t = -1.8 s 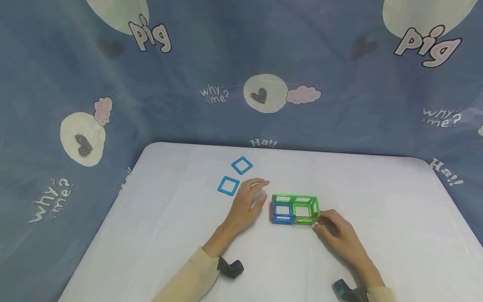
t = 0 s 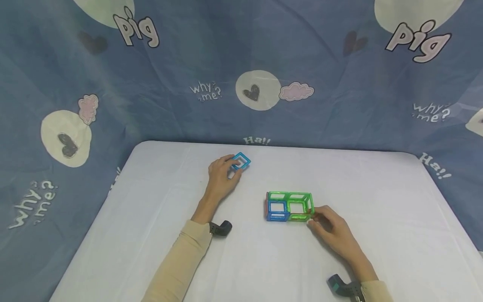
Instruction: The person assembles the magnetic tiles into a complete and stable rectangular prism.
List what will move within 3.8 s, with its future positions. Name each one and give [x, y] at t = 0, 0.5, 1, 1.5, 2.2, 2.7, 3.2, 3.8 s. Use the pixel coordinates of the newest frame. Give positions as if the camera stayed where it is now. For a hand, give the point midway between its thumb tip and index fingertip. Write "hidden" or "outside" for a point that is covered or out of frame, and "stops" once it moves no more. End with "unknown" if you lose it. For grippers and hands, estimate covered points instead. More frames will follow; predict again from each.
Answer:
light blue square magnetic tile: [240, 162] [250, 164] [264, 172] [277, 181] [292, 194] [297, 196] [301, 200] [302, 203]
left hand: [234, 166] [243, 170] [256, 179] [269, 189] [281, 202] [287, 203] [290, 208] [290, 210]

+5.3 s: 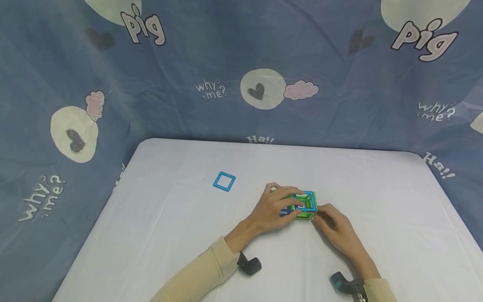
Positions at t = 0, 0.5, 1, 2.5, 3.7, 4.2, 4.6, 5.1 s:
light blue square magnetic tile: [224, 181] [224, 181] [224, 181] hidden [250, 179] [258, 184] [272, 193] [279, 200]
left hand: [294, 208] [282, 188] [261, 176] [235, 176] [251, 178] [259, 183] [271, 195] [280, 204]

